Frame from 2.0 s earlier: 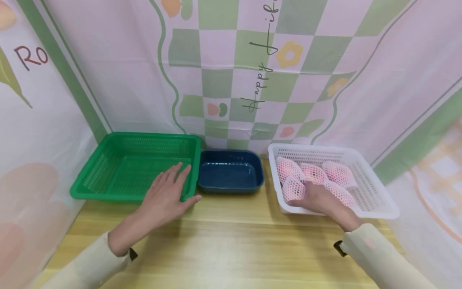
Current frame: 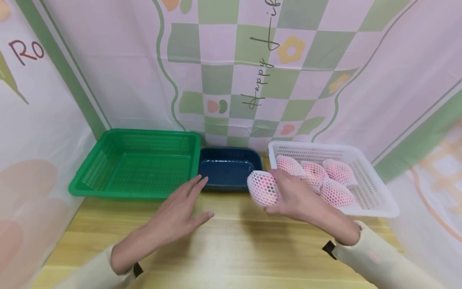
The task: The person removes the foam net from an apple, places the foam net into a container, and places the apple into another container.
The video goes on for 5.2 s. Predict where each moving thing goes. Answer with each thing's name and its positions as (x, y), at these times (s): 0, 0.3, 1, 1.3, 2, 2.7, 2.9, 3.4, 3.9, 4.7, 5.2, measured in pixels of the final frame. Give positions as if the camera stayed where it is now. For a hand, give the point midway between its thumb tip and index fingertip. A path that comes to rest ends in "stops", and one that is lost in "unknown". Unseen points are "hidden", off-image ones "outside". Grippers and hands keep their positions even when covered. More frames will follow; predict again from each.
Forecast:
red apple: (264, 189) (255, 197) (245, 211) (241, 216) (235, 222) (232, 224) (231, 223) (231, 223) (232, 221) (227, 222) (224, 221)
white foam net: (263, 189) (253, 197) (244, 211) (239, 216) (234, 222) stops
left hand: (219, 194) (224, 202) (228, 212) (227, 212) (226, 213) (229, 221) (230, 223) (234, 222) stops
right hand: (277, 190) (268, 198) (258, 213) (254, 217) (248, 223) (245, 224) (245, 224) (244, 223) (244, 220) (242, 219) (246, 217)

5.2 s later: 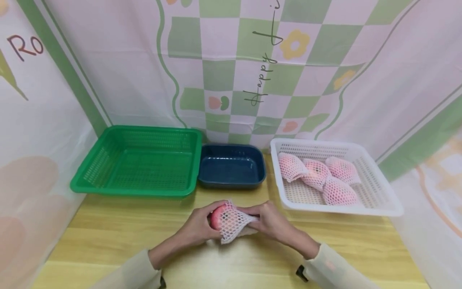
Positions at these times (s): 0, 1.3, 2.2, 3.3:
red apple: (225, 219) (205, 213) (164, 167) (127, 141)
white foam net: (234, 222) (245, 172) (242, 159) (244, 157)
left hand: (236, 218) (222, 212) (178, 165) (139, 135)
right hand: (248, 215) (262, 170) (255, 156) (268, 143)

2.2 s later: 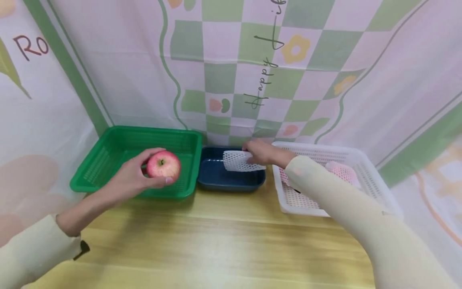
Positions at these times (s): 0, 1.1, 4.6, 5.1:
red apple: (164, 168) (128, 141) hidden (131, 152)
left hand: (178, 166) (140, 136) unknown
right hand: (255, 159) (268, 146) (300, 166) (305, 159)

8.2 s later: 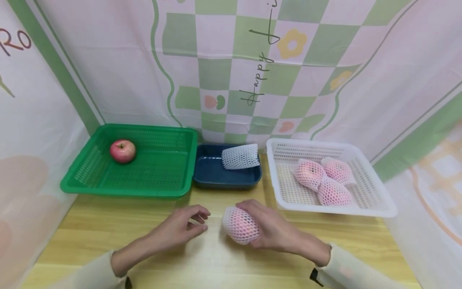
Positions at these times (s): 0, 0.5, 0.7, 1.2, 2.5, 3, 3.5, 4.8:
red apple: (242, 226) (239, 230) (238, 231) (236, 232) (233, 233) (232, 232) (231, 231) (219, 220)
white foam net: (240, 225) (238, 230) (237, 231) (236, 232) (234, 233) (233, 232) (233, 231) (239, 224)
left hand: (218, 222) (224, 226) (227, 228) (232, 227) (244, 230) (244, 229) (243, 229) (233, 219)
right hand: (253, 225) (250, 230) (250, 231) (247, 232) (244, 228) (243, 228) (245, 227) (261, 223)

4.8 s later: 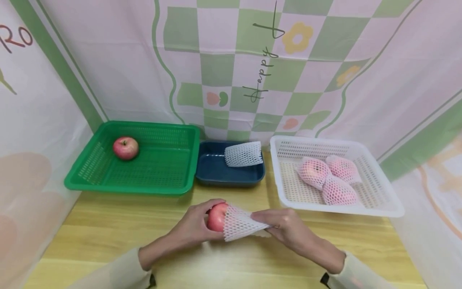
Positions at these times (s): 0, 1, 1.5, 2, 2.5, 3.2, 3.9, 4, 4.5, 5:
red apple: (222, 218) (214, 218) (209, 208) (199, 189) (176, 160) (156, 140) (146, 135) (145, 136) (146, 139) (148, 144)
white foam net: (242, 223) (247, 186) (243, 170) (240, 168) (241, 170) stops
left hand: (235, 218) (228, 216) (223, 206) (212, 186) (187, 156) (167, 136) (154, 131) (154, 131) (154, 136) (159, 146)
right hand: (264, 222) (270, 184) (264, 165) (257, 163) (258, 166) (266, 161) (299, 152) (305, 152) (324, 157) (326, 166)

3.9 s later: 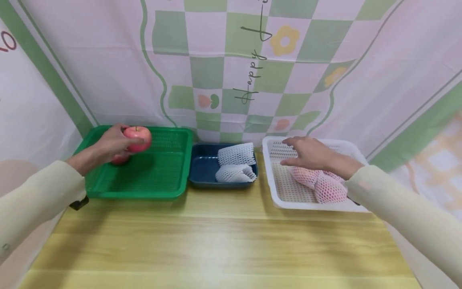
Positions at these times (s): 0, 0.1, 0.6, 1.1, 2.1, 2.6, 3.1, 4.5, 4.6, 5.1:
red apple: (137, 139) (137, 140) (137, 143) (139, 148) (145, 152) (144, 152) hidden (144, 154) stops
apple in white foam net: (307, 175) (307, 175) (307, 175) (307, 175) (303, 170) (302, 170) (300, 169) (284, 154) (283, 155) (262, 170)
left hand: (146, 134) (145, 134) (146, 140) (151, 149) stops
right hand: (291, 152) (296, 152) (315, 156) (318, 165) (315, 173) (313, 169) (312, 173) (297, 155) (295, 157) (281, 169)

